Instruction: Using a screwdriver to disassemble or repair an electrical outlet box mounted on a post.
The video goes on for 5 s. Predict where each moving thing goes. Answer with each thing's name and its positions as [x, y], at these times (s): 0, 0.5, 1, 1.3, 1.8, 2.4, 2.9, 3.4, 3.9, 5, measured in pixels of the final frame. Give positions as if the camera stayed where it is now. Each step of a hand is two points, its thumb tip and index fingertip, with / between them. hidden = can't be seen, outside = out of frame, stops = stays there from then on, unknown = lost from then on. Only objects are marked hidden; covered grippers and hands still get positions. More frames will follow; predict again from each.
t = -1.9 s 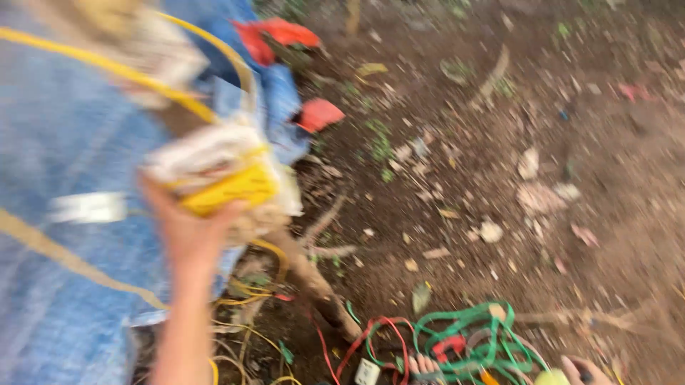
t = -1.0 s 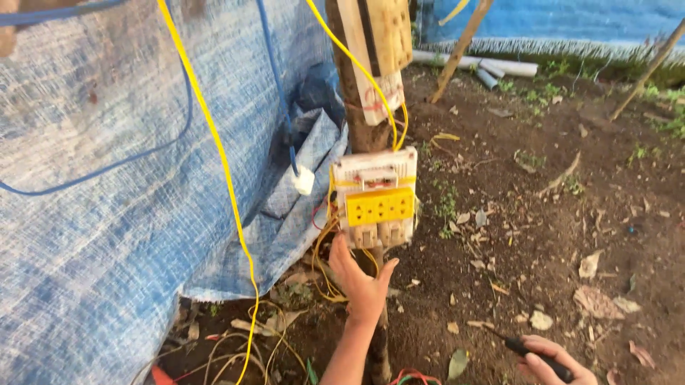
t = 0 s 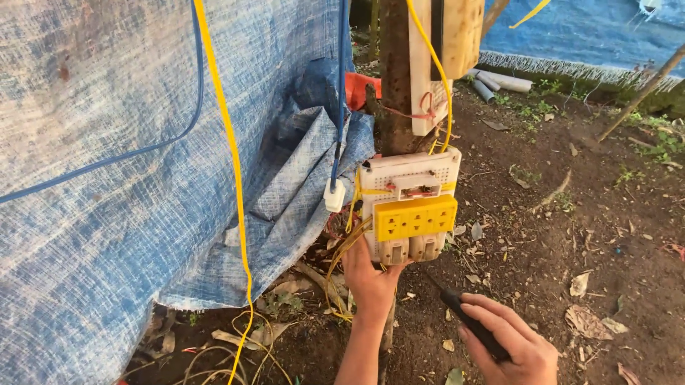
black-handled screwdriver: [467, 318] [442, 297] [430, 288] [417, 271] [434, 271] [433, 280] [435, 272] [434, 273] [432, 270] [441, 287]
left hand: [412, 258]/[366, 228] [409, 261]/[356, 220] [411, 259]/[361, 218] [408, 255]/[361, 220] [410, 252]/[369, 220] [410, 252]/[365, 217] [406, 254]/[372, 221] [406, 244]/[368, 228] [412, 251]/[350, 227] [412, 264]/[381, 225]
right hand: [460, 328]/[461, 309] [441, 310]/[445, 289] [438, 313]/[435, 271] [459, 323]/[421, 278] [438, 284]/[424, 247] [430, 299]/[424, 254] [452, 289]/[422, 253] [433, 289]/[429, 268] [437, 282]/[437, 265] [445, 304]/[444, 285]

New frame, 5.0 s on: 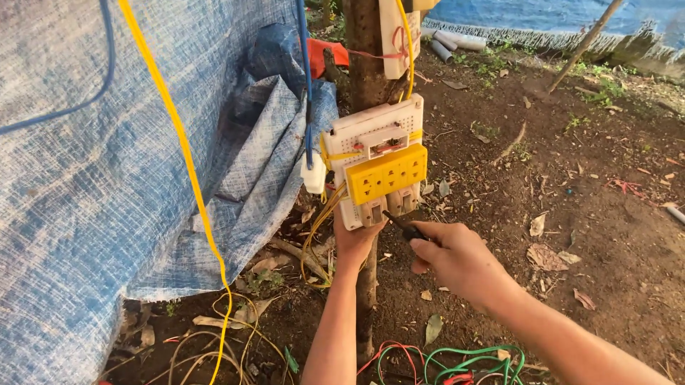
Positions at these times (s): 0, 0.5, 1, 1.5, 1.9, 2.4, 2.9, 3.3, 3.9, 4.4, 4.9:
black-handled screwdriver: [411, 231] [390, 216] [386, 215] [428, 238] [414, 237] [410, 249] [408, 249] [407, 246] [407, 244] [389, 219] [407, 225]
white outlet board with yellow socket strip: [379, 163] [370, 160] [371, 160] [370, 160] [366, 159] [367, 166] [371, 165] stops
left hand: [384, 220]/[350, 186] [381, 214]/[342, 182] [381, 216]/[344, 181] [376, 215]/[341, 189] [383, 211]/[319, 203] [375, 223]/[347, 206] [374, 220]/[352, 205] [381, 219]/[354, 201] [382, 217]/[355, 200] [381, 218]/[358, 206] [381, 219]/[356, 207]
right hand: [415, 246]/[413, 230] [418, 240]/[407, 216] [411, 247]/[403, 220] [431, 256]/[422, 220] [415, 253]/[407, 222] [410, 266]/[405, 232] [410, 264]/[404, 234] [407, 258]/[402, 232] [410, 249]/[402, 219] [421, 245]/[399, 220] [420, 234]/[415, 222]

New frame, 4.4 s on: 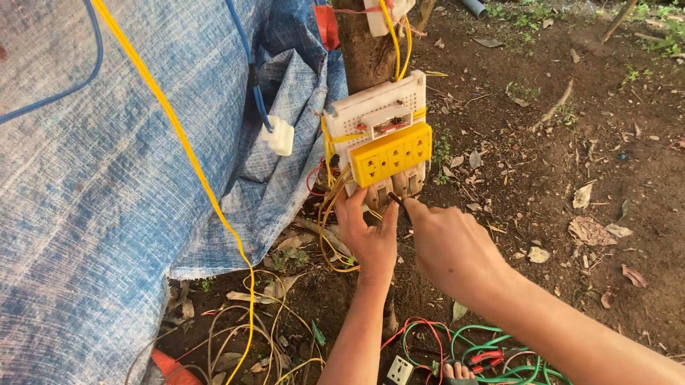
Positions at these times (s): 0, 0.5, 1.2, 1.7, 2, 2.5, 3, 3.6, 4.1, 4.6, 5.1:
black-handled screwdriver: [400, 202] [418, 210] [403, 199] [419, 205] [420, 206] [419, 210] [421, 208] [406, 199] [421, 210] [422, 210] [406, 197]
right hand: [434, 230]/[411, 203] [431, 220]/[427, 206] [434, 223]/[421, 204] [436, 218]/[427, 193] [437, 219]/[423, 192] [418, 226]/[417, 191] [430, 229]/[426, 206] [443, 226]/[417, 192] [421, 225]/[418, 206] [419, 222]/[417, 209] [438, 227]/[419, 193]

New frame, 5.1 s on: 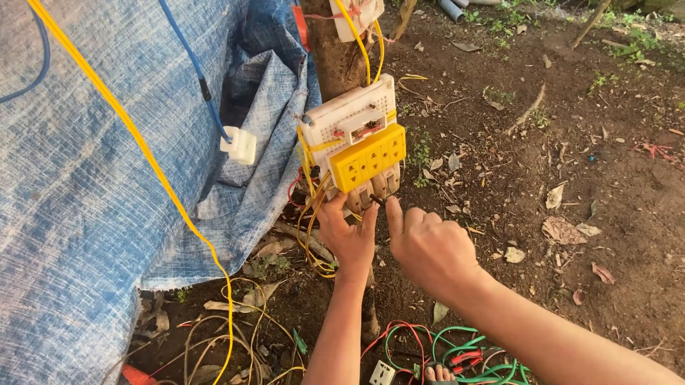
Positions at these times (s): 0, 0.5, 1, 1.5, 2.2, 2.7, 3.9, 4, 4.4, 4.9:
black-handled screwdriver: [382, 204] [393, 232] [410, 256] [408, 274] [416, 274] [399, 279] [389, 243] [390, 242] [387, 236] [376, 225]
left hand: [374, 206]/[345, 198] [371, 211]/[345, 196] [367, 231]/[337, 212] [397, 254]/[401, 248] [402, 254]/[404, 248] [334, 238]/[339, 238] [357, 210]/[335, 194] [358, 210]/[335, 194] stops
right hand: [414, 235]/[395, 201] [398, 250]/[394, 212] [404, 274]/[403, 240] [395, 284]/[391, 259] [400, 285]/[404, 264] [407, 295]/[400, 278] [393, 255]/[398, 234] [394, 257]/[397, 234] [395, 252]/[395, 227] [389, 246]/[388, 212]

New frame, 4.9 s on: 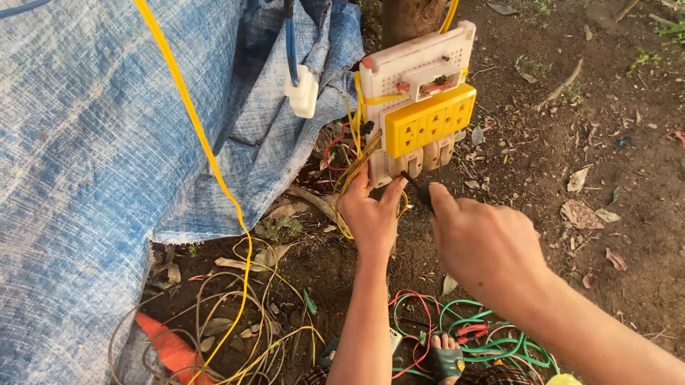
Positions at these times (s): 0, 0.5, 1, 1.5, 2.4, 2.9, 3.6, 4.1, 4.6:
black-handled screwdriver: [424, 196] [417, 187] [402, 190] [410, 213] [399, 212] [399, 229] [391, 232] [371, 229] [373, 225]
left hand: [409, 177]/[380, 158] [403, 176]/[382, 158] [396, 201]/[388, 197] [395, 191]/[398, 193] [385, 233]/[383, 195] [409, 221]/[410, 214] [400, 228]/[390, 218] [396, 234]/[372, 215] [382, 243]/[371, 237]
right hand: [438, 219]/[438, 182] [459, 223]/[432, 187] [425, 223]/[430, 208] [421, 246]/[395, 201] [398, 242]/[387, 230] [411, 201]/[418, 196] [398, 213]/[382, 230] [381, 206]/[364, 199] [382, 201]/[367, 199]

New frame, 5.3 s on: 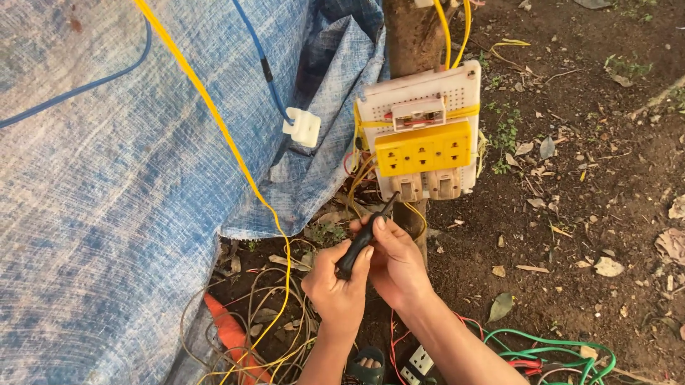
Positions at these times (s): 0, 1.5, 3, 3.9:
black-handled screwdriver: [360, 242] [455, 227] [448, 214] [432, 194]
white outlet board with yellow socket strip: [421, 135] [434, 125] stops
left hand: [367, 250]/[348, 247] [426, 198]/[390, 179] [427, 189]/[394, 173] [428, 185]/[400, 176]
right hand: [377, 223]/[366, 224] [458, 244]/[461, 215] [451, 224]/[450, 223] [463, 229]/[454, 198]

